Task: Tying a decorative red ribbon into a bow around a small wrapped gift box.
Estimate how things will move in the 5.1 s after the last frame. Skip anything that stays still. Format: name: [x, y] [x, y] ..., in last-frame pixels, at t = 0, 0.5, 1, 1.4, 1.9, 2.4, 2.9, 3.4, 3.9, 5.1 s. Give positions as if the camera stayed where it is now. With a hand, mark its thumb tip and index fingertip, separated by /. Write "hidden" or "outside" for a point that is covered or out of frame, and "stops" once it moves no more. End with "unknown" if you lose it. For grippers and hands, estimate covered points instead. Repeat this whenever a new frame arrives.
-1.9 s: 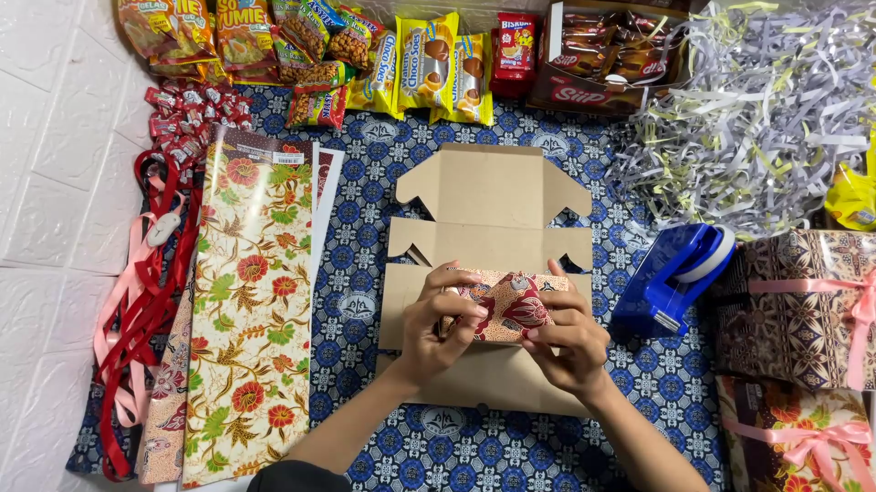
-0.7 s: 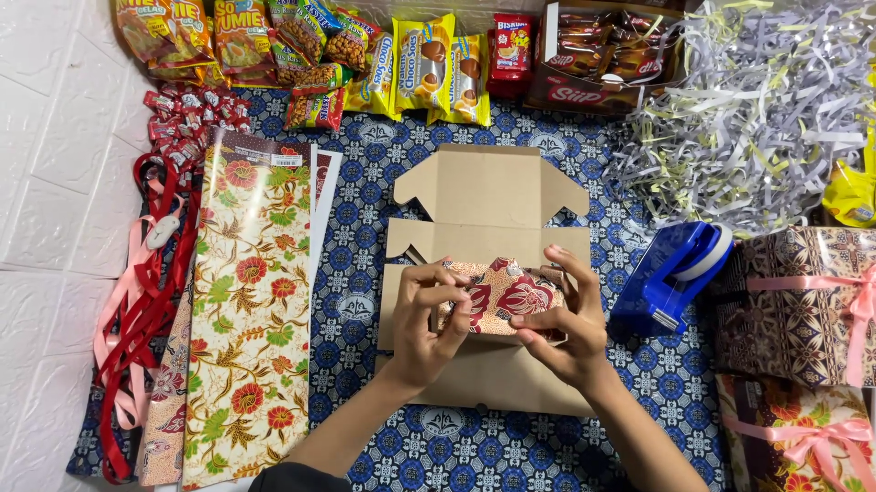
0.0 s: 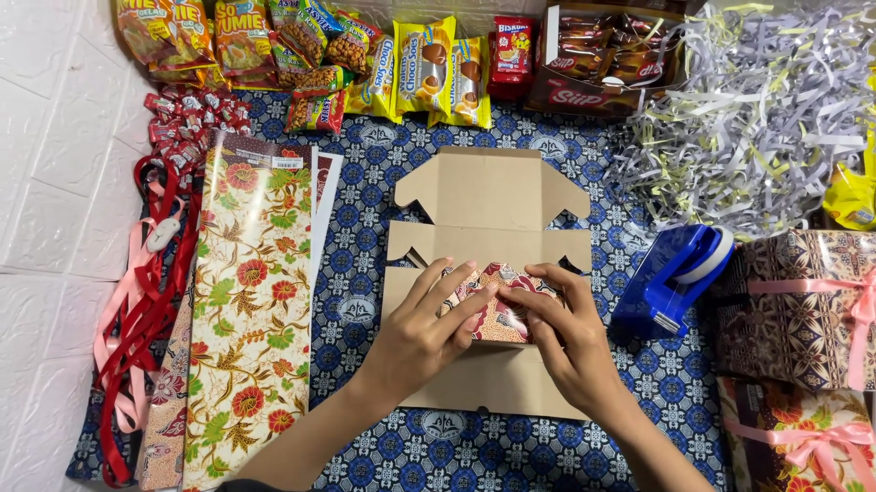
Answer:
small gift box wrapped in peach batik paper: [501, 305] [496, 309] [500, 317] [500, 323] [500, 325] [503, 326] [500, 283] [508, 275] stops
left hand: [468, 317]/[491, 290] [508, 344]/[495, 265] [505, 358]/[492, 271] [509, 368]/[499, 282] [507, 369]/[496, 284] [505, 371]/[497, 285] [504, 321]/[502, 238] [467, 320]/[460, 265] [463, 307]/[464, 280] [476, 305]/[457, 294]
right hand: [537, 313]/[507, 290] [530, 312]/[506, 266] [503, 350]/[506, 273] [514, 362]/[510, 284] [509, 365]/[511, 288] [509, 368]/[515, 293] [497, 321]/[513, 242] [560, 316]/[568, 260] [548, 312]/[552, 287] [553, 306]/[541, 278]

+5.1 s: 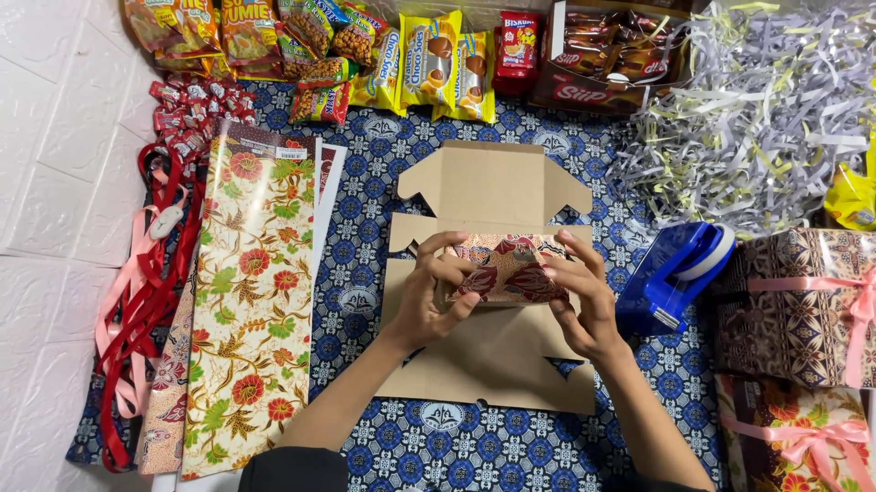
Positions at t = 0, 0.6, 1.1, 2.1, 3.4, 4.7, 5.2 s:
left hand: [478, 296]/[459, 285] [476, 282]/[477, 281] [473, 277]/[475, 274] [476, 275]/[474, 268] [472, 269]/[493, 236] [466, 307]/[451, 262] [473, 318]/[470, 282]
right hand: [554, 299]/[542, 271] [554, 290]/[522, 291] [552, 286]/[524, 284] [532, 295]/[512, 291] [542, 271]/[507, 237] [573, 296]/[564, 271] [535, 327]/[539, 292]

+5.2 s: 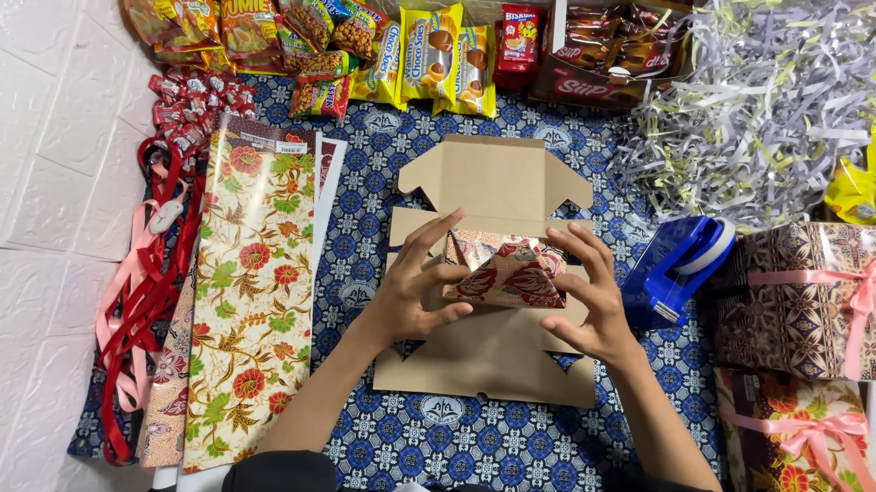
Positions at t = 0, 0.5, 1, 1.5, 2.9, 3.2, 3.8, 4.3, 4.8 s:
left hand: [474, 312]/[471, 275] [479, 302]/[468, 272] [477, 301]/[465, 274] [476, 301]/[479, 272] [477, 291]/[479, 270] [479, 294]/[481, 275] [469, 306]/[458, 277] [476, 298]/[461, 285] [473, 288]/[480, 279]
right hand: [536, 320]/[540, 286] [533, 295]/[533, 275] [537, 300]/[537, 269] [542, 300]/[556, 268] [535, 289]/[518, 277] [536, 294]/[519, 281] [543, 302]/[551, 272] [534, 303]/[548, 280] [535, 288]/[524, 276]

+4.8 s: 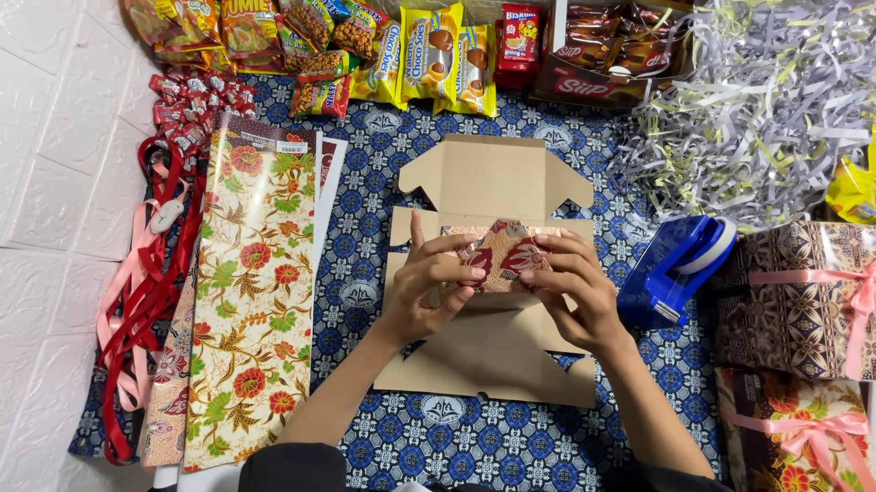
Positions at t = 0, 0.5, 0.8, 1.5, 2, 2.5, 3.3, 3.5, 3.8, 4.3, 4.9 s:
small gift box wrapped in peach batik paper: [501, 264] [499, 260] [498, 261] [496, 265] [498, 273] [501, 267] [491, 213] stops
left hand: [473, 287]/[480, 278] [468, 281]/[480, 260] [466, 294]/[480, 265] [460, 286]/[493, 240] [485, 308]/[494, 234] [492, 306]/[488, 230] [478, 291]/[499, 268] [472, 290]/[498, 271] stops
right hand: [535, 287]/[524, 276] [534, 276]/[510, 269] [535, 276]/[508, 269] [542, 276]/[506, 240] [501, 312]/[505, 238] [514, 306]/[510, 226] [528, 286]/[505, 268] [530, 287]/[506, 269] [598, 281]/[599, 254] [679, 294]/[669, 304] [652, 334]/[650, 344]

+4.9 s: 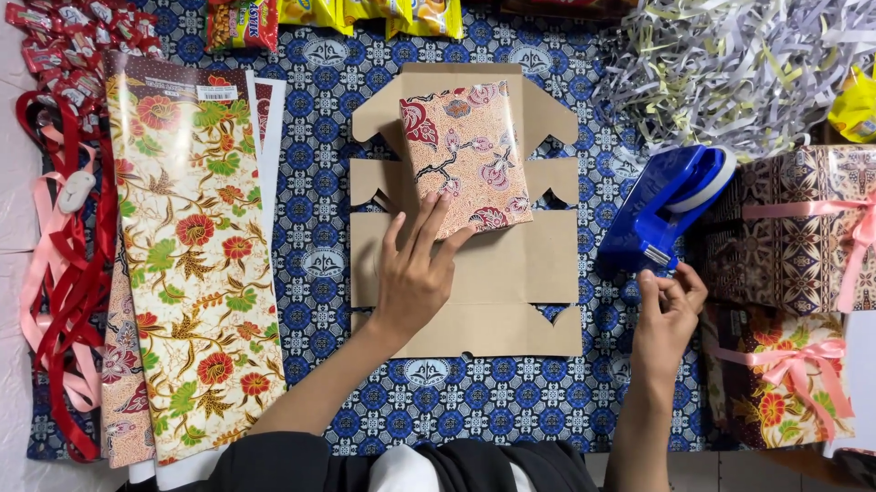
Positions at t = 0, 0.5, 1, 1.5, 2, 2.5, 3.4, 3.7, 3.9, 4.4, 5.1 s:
small gift box wrapped in peach batik paper: [464, 160] [465, 160] [463, 166] [462, 164] [461, 163] [461, 164] [463, 163] [481, 159] [473, 167] [446, 179] [472, 182]
left hand: [444, 245]/[470, 228] [445, 244]/[471, 229] [446, 244]/[469, 229] [443, 244]/[468, 226] [442, 245]/[467, 227] [434, 246]/[467, 229] [418, 227]/[436, 200] [437, 231]/[442, 185] [430, 235]/[434, 200] [408, 205]/[387, 177] [369, 198]/[377, 169]
right hand: [643, 277]/[641, 287] [627, 283]/[627, 288] [493, 240]/[496, 232] [485, 237]/[488, 231] [481, 237]/[485, 224] [485, 238]/[496, 222] [535, 194]/[535, 154] [548, 209]/[534, 158] [518, 229]/[556, 178] [513, 213]/[511, 172] [561, 215]/[547, 201]

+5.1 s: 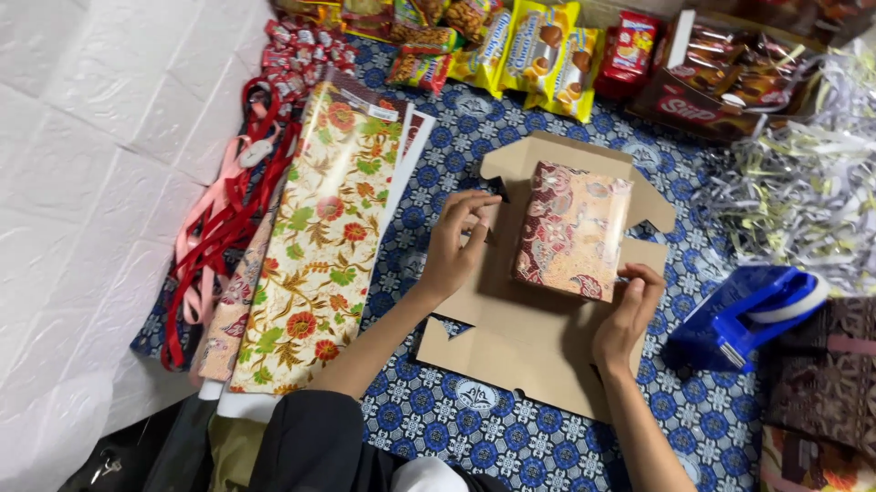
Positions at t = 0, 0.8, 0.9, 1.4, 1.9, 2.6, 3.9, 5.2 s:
red satin ribbon: hidden [275, 162] [270, 166] [264, 199] [540, 287] [594, 154] [600, 324] [628, 245]
left hand: [484, 218]/[499, 197] [261, 178]/[266, 178] [267, 178]/[270, 184] [333, 189]/[341, 179] [502, 280]/[508, 263] [479, 134]/[485, 142] [541, 229]/[527, 232] [478, 213]/[473, 232]
right hand: [644, 282]/[633, 267] [639, 282]/[633, 282] [633, 275]/[625, 276] [642, 302]/[636, 299] [572, 312]/[561, 307] [653, 184]/[644, 176] [604, 242]/[594, 237] [668, 245]/[671, 253]

